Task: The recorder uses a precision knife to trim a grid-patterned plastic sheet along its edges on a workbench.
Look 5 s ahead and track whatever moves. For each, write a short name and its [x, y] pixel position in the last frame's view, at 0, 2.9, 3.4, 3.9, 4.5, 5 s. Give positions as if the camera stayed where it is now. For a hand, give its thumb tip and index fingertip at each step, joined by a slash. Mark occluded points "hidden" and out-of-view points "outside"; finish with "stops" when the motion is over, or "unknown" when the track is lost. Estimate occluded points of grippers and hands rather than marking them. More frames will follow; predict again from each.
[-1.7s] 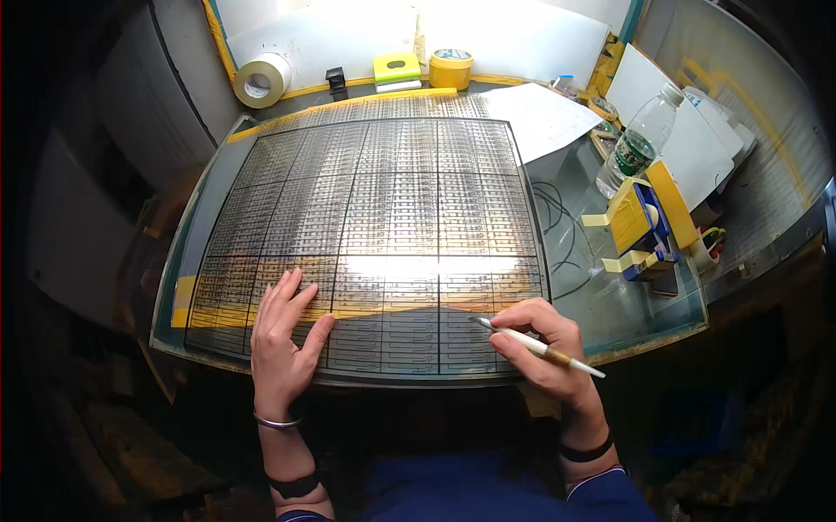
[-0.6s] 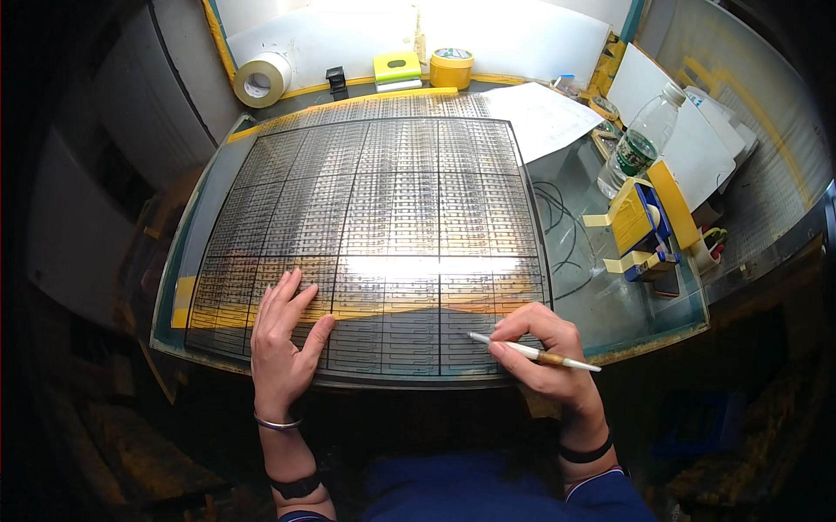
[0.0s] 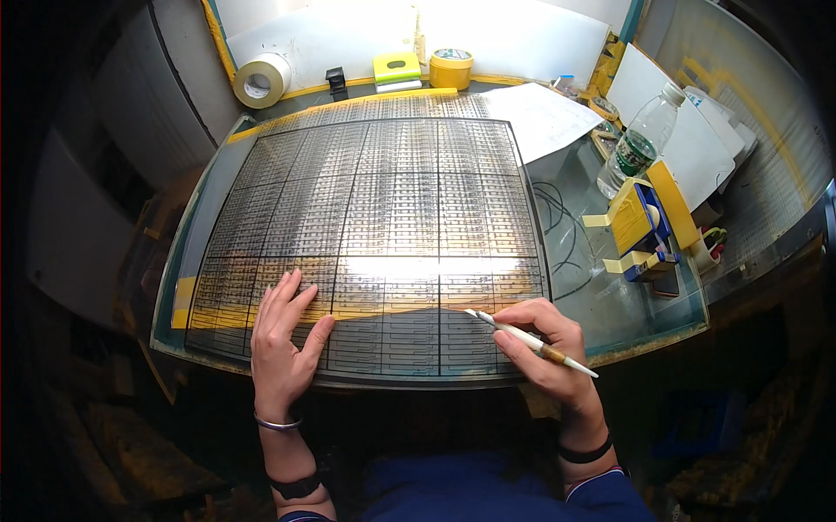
white precision knife with taped handle: [533, 343] [531, 345] [538, 349] [541, 353] [523, 339] [544, 358]
right hand: [497, 336]/[499, 322] [494, 338]/[498, 323] [494, 345]/[503, 337] [494, 348]/[502, 342] [491, 340]/[495, 317] [496, 350]/[512, 356]

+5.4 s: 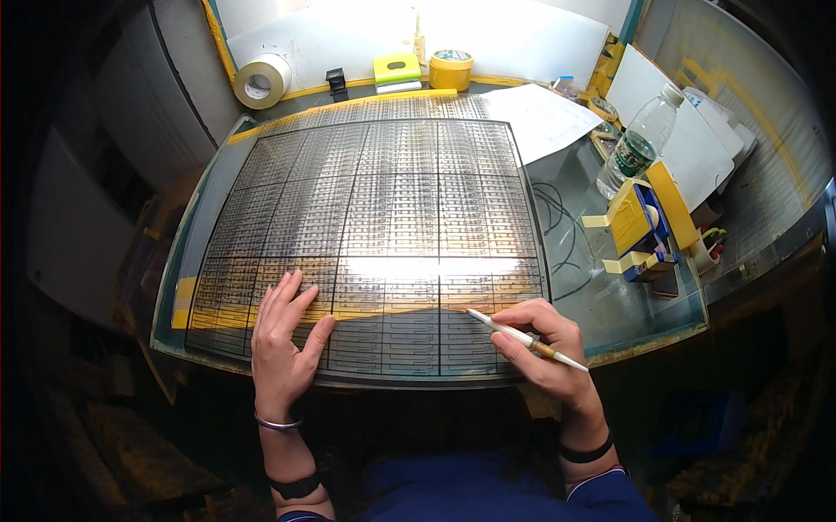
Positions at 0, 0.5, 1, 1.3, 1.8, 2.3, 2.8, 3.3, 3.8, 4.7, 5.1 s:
white precision knife with taped handle: [528, 341] [546, 359] [528, 342] [545, 357] [528, 337] [543, 351] [528, 343] [529, 338] [544, 353] [532, 344] [527, 341]
right hand: [494, 338]/[497, 324] [496, 350]/[515, 356] [494, 340]/[500, 330] [497, 348]/[514, 354] [498, 335]/[501, 321] [499, 346]/[506, 343] [494, 338]/[498, 328] [498, 334]/[501, 323] [495, 351]/[511, 352] [498, 342]/[504, 337] [495, 338]/[501, 331]

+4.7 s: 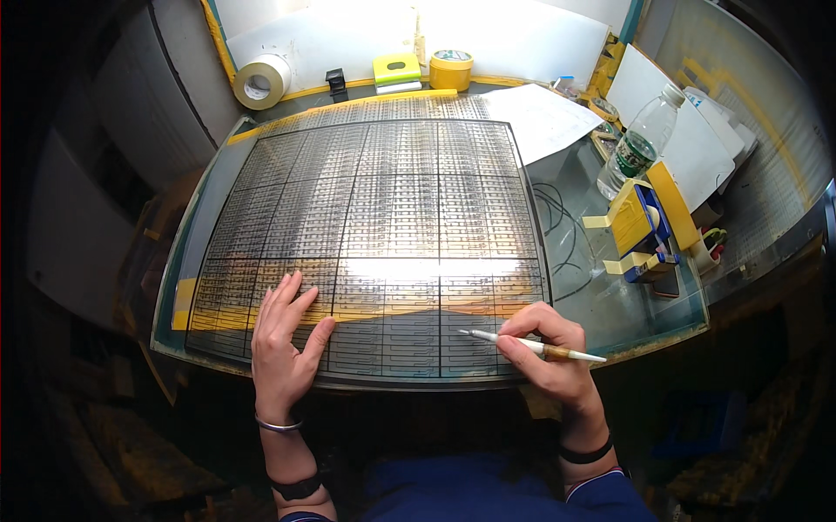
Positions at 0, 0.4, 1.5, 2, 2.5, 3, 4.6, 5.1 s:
right hand: [498, 344]/[505, 338] [495, 340]/[501, 332] [496, 349]/[515, 357] [498, 338]/[506, 335] [495, 350]/[508, 350] [496, 336]/[501, 327] [496, 347]/[509, 349] unknown

